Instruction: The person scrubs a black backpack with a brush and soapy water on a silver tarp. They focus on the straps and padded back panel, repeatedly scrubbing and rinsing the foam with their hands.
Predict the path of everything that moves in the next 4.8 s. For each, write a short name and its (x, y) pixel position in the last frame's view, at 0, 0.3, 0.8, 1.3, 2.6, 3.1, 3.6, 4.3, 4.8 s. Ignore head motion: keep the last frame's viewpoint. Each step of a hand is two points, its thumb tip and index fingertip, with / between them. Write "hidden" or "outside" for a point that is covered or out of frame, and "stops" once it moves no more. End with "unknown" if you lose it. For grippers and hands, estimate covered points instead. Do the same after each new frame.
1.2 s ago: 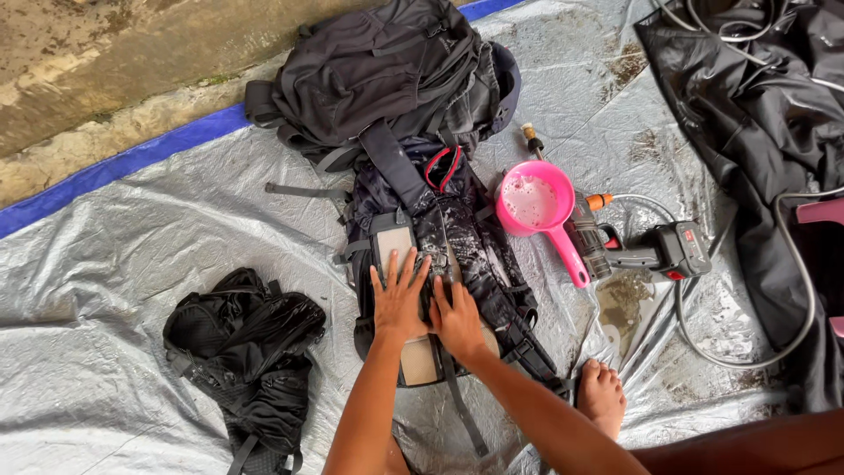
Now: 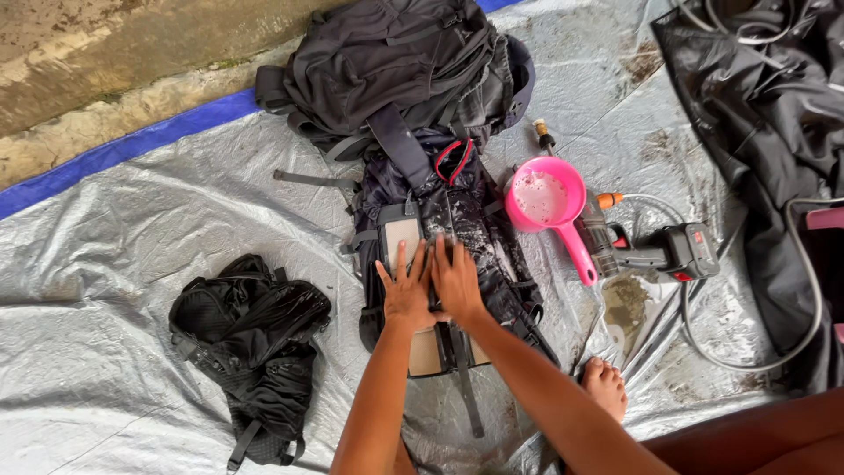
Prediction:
small scrub brush: (448, 248) (445, 266) (442, 246) (444, 238) (449, 280) (444, 259) (444, 250) (448, 275) (442, 246)
left hand: (446, 318)/(435, 250) (436, 299)/(433, 248) (441, 316)/(434, 250) (438, 310)/(433, 258) (424, 300)/(436, 251) (430, 301)/(436, 255) (429, 302)/(436, 256) (421, 301)/(436, 251) (420, 302)/(433, 252)
right hand: (432, 257)/(437, 234) (433, 285)/(436, 263) (426, 258)/(428, 234) (430, 253)/(435, 227) (437, 302)/(440, 278) (432, 276)/(439, 253) (432, 265)/(440, 241) (433, 296)/(440, 271) (427, 261)/(435, 237)

